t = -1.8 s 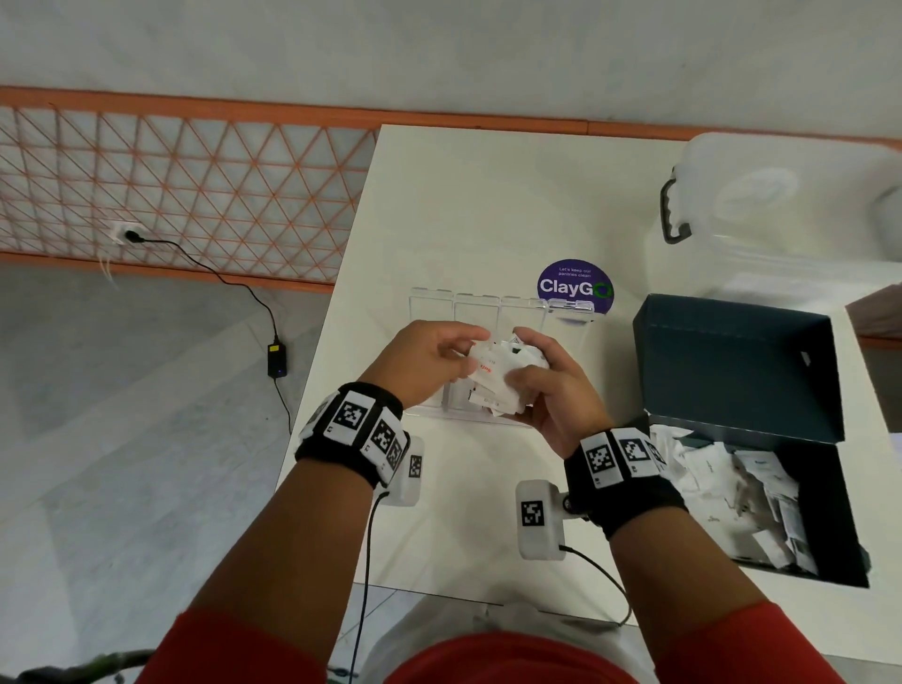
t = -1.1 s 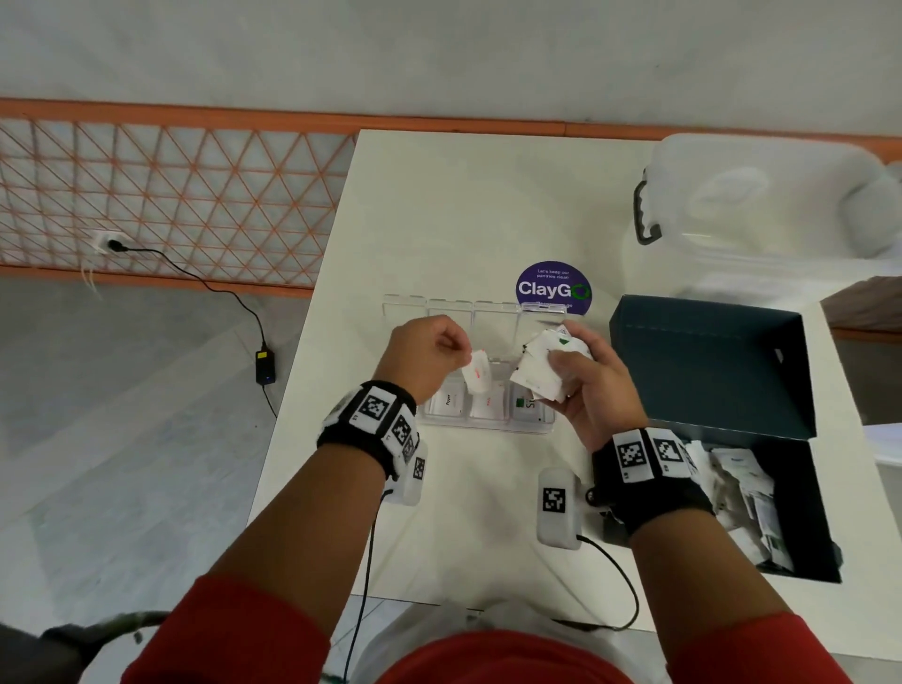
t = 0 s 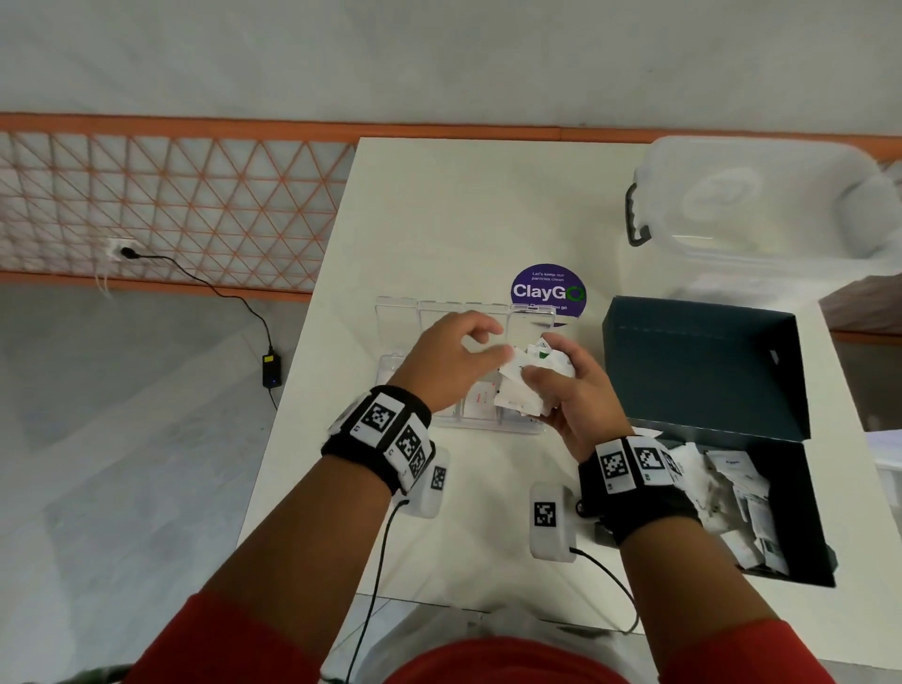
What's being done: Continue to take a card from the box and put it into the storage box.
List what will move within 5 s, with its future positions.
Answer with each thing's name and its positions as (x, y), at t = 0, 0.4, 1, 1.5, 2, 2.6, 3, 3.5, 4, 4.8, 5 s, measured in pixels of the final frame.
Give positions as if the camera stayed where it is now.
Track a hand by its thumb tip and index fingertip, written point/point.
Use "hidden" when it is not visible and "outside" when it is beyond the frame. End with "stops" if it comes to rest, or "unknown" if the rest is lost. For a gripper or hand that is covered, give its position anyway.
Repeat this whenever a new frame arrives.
bunch of white packets: (533, 379) (518, 386) (517, 396) (508, 390) (507, 389) (498, 387) (488, 387) (477, 379) (466, 380) stops
white packet with dark print: hidden (479, 349) (431, 355) (442, 384) hidden hidden hidden hidden (421, 396) (421, 396) hidden
white sugar packet: hidden hidden hidden hidden hidden (466, 376) (461, 378) (433, 373) (401, 385) hidden hidden
left hand: (506, 349)/(504, 332) (478, 367)/(486, 331) (428, 362)/(424, 339) (435, 383)/(441, 361) (430, 401)/(438, 409) (465, 399)/(463, 350) (452, 385)/(452, 354) (426, 370)/(421, 348) (377, 369)/(384, 370) (405, 358)/(408, 355) (463, 388)/(458, 349)
right hand: (522, 372)/(535, 338) (503, 387)/(517, 344) (505, 397)/(517, 356) (495, 390)/(507, 349) (495, 389)/(507, 348) (484, 386)/(497, 341) (476, 389)/(489, 345) (457, 383)/(474, 338) (450, 381)/(467, 341) (468, 376)/(465, 339) (459, 369)/(465, 337)

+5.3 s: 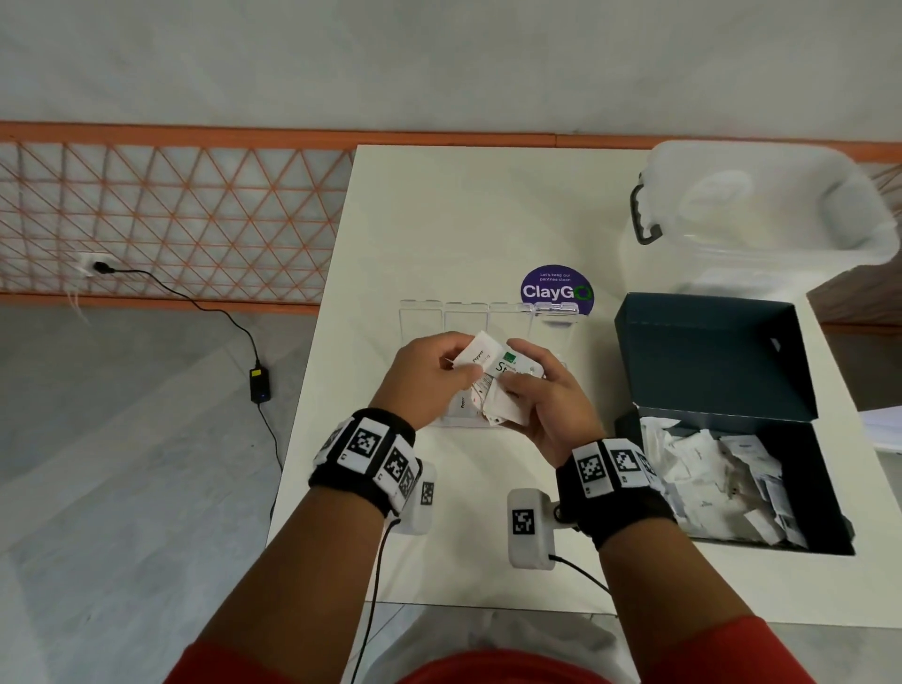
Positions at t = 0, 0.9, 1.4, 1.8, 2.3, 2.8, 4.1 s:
bunch of white packets: (505, 386) (548, 383) (548, 384) (547, 370) (524, 383) (565, 373) (612, 370)
white packet with dark print: (478, 354) (464, 378) hidden hidden hidden hidden (466, 396)
white and green Stevia packet: (514, 365) (554, 360) (554, 361) (552, 345) (512, 339) (508, 341) hidden
left hand: (475, 369)/(486, 347) (445, 374)/(450, 368) (461, 395)/(460, 401) (550, 371)/(529, 354) (505, 347)/(504, 342) (503, 349)/(506, 317) (557, 378)/(558, 378)
right hand: (498, 381)/(503, 347) (540, 377)/(546, 343) (541, 378)/(547, 344) (542, 359)/(545, 331) (517, 378)/(515, 338) (563, 369)/(561, 332) (610, 362)/(614, 330)

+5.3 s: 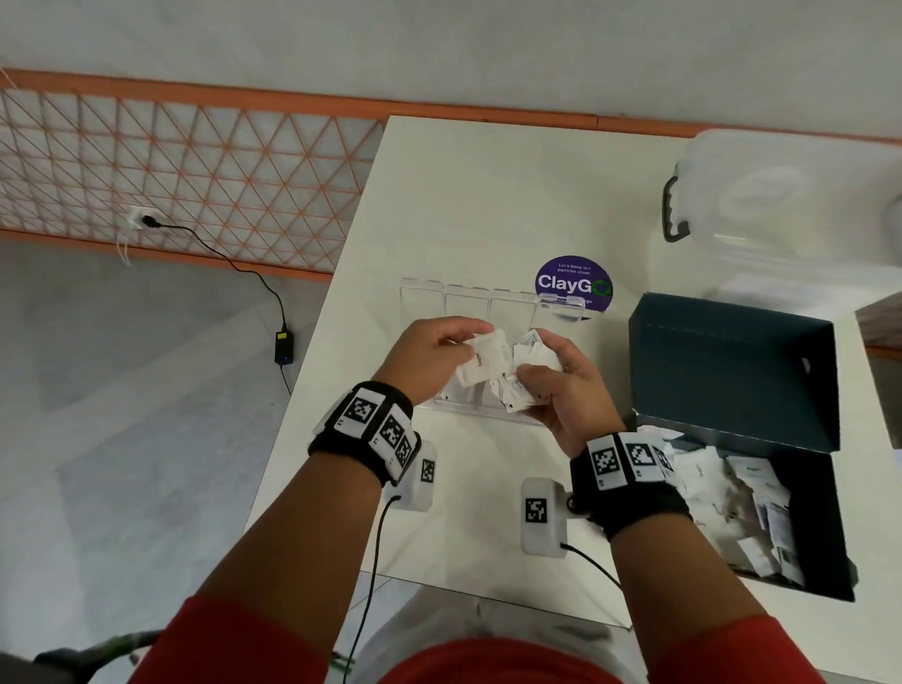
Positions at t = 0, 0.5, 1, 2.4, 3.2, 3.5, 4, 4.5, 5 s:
bunch of white packets: (524, 372) (502, 372) (537, 363) (535, 370) (552, 386) (585, 379) (584, 380) (565, 388) (550, 397)
white sugar packet: (483, 358) (472, 348) (423, 355) hidden hidden hidden (412, 373) stops
white packet with red print: hidden hidden hidden hidden (535, 352) (510, 345) hidden hidden hidden
left hand: (467, 350)/(494, 328) (466, 340)/(457, 321) (412, 332)/(425, 328) (527, 366)/(529, 334) (532, 349)/(546, 324) (499, 337)/(510, 320) (510, 378)/(505, 376) (557, 342)/(554, 336) (535, 351)/(542, 336)
right hand: (517, 371)/(524, 334) (485, 369)/(500, 334) (524, 365)/(536, 333) (526, 359)/(528, 338) (540, 367)/(541, 338) (575, 357)/(581, 332) (582, 361)/(580, 333) (559, 369)/(555, 345) (535, 377)/(537, 352)

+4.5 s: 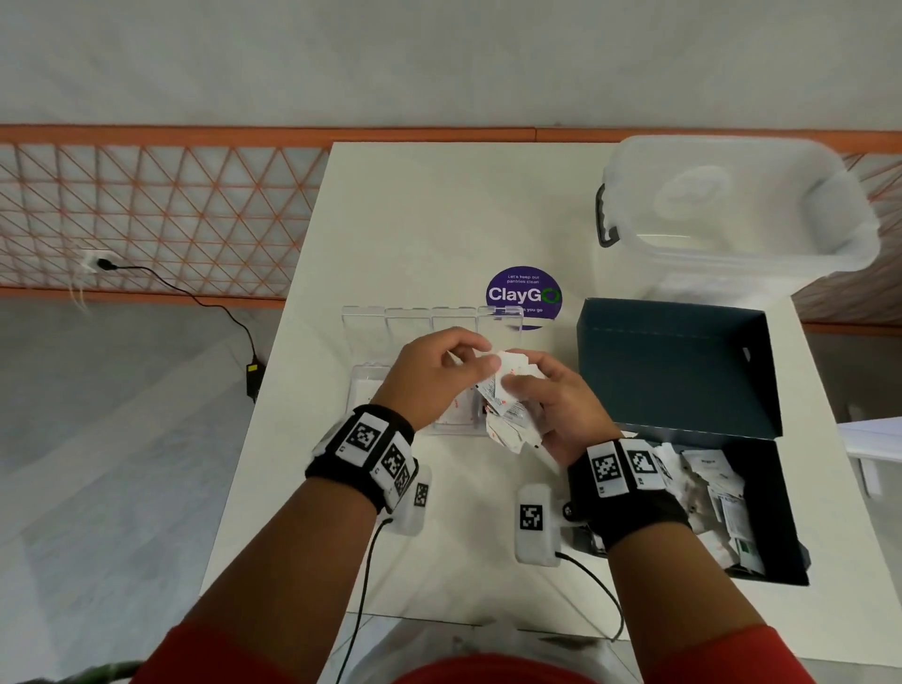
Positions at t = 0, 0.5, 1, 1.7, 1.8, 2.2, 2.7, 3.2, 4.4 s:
bunch of white packets: (512, 402) (497, 413) (503, 415) (506, 422) (504, 423) (494, 420) (495, 426) (499, 429) (496, 421)
white packet with red print: (492, 369) (486, 379) (447, 363) (458, 404) hidden hidden hidden hidden hidden
left hand: (495, 358)/(492, 352) (476, 368)/(481, 353) (435, 352)/(439, 342) (452, 388)/(454, 380) (455, 391)/(455, 388) (479, 380)/(477, 368) (466, 393)/(468, 379) (462, 378)/(470, 362) (485, 373)/(484, 367)
right hand: (503, 384)/(498, 360) (480, 394)/(481, 368) (497, 395)/(491, 370) (502, 401)/(498, 377) (500, 401)/(497, 377) (485, 397)/(487, 384) (482, 403)/(483, 378) (478, 411)/(481, 390) (477, 395)/(478, 378)

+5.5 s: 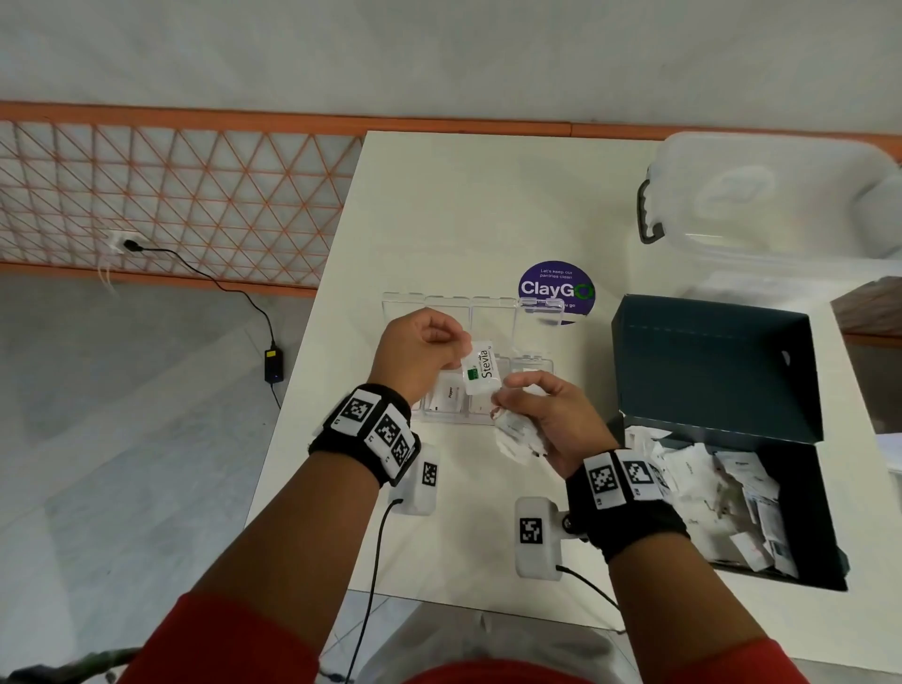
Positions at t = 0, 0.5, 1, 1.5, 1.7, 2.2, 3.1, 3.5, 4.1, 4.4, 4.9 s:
bunch of white packets: (517, 433) (580, 417) (579, 409) (547, 397) (540, 403) (540, 415) (597, 418) (598, 415) (567, 403) (532, 415) (510, 429)
white and green Stevia packet: (481, 368) (533, 385) (537, 393) hidden hidden hidden hidden hidden hidden hidden hidden
white and green Stevia packet: hidden hidden hidden hidden (518, 358) (505, 379) (533, 386) (543, 395) (526, 389) stops
left hand: (467, 346)/(460, 336) (519, 365)/(522, 359) (533, 386)/(539, 383) (552, 376)/(541, 347) (518, 368)/(514, 340) (492, 370)/(513, 380) (533, 352)/(542, 354) (538, 377)/(543, 375) (540, 342)/(540, 340) (518, 374)/(514, 342) (476, 357)/(472, 339)
right hand: (497, 399)/(508, 386) (568, 378)/(579, 371) (571, 372)/(579, 366) (544, 381)/(542, 355) (526, 381)/(524, 362) (524, 397)/(516, 369) (583, 401)/(579, 374) (586, 394)/(585, 368) (555, 370)/(561, 360) (517, 375)/(512, 371) (483, 402)/(495, 388)

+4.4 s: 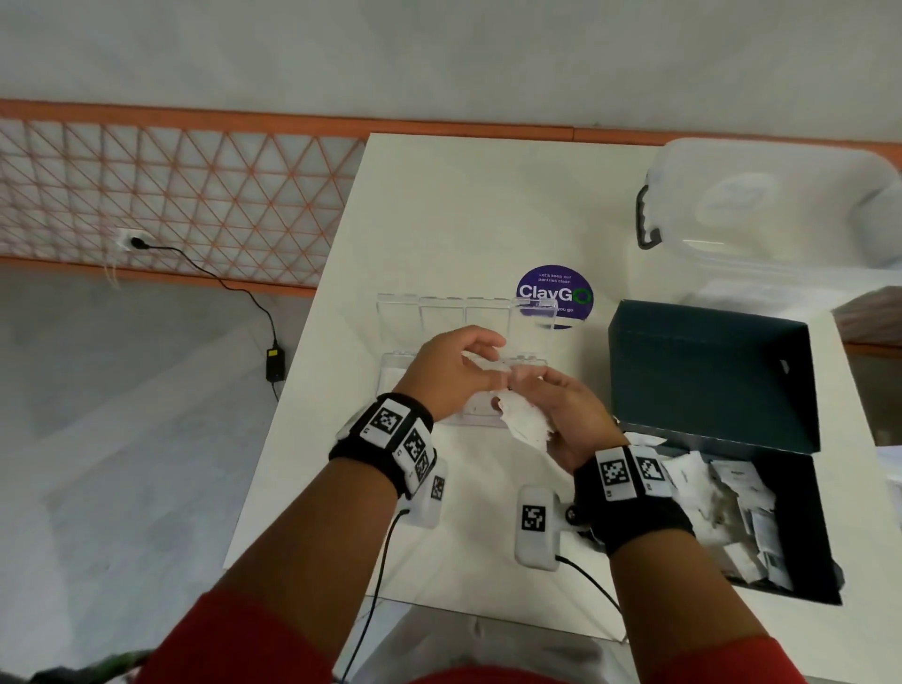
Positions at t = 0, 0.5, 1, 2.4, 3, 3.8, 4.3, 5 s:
bunch of white packets: (524, 419) (502, 433) (501, 410) (507, 387) (551, 388) (547, 382) (526, 389) (519, 384)
white packet with dark print: hidden (471, 388) (439, 387) hidden hidden hidden hidden hidden
white packet with red print: hidden hidden hidden (483, 377) (481, 388) (490, 395) hidden hidden
white packet with dark print: hidden hidden hidden hidden hidden (540, 377) (496, 374) (442, 390)
left hand: (511, 377)/(507, 345) (469, 360)/(465, 342) (435, 364)/(442, 359) (480, 362)/(493, 348) (473, 369)/(483, 366) (476, 357)/(481, 362) (490, 359)/(493, 348) (432, 369)/(440, 367)
right hand: (510, 378)/(506, 374) (476, 405)/(488, 391) (507, 401)/(495, 378) (490, 382)/(496, 364) (547, 381)/(542, 360) (546, 373)/(535, 353) (500, 384)/(513, 368) (516, 377)/(506, 356)

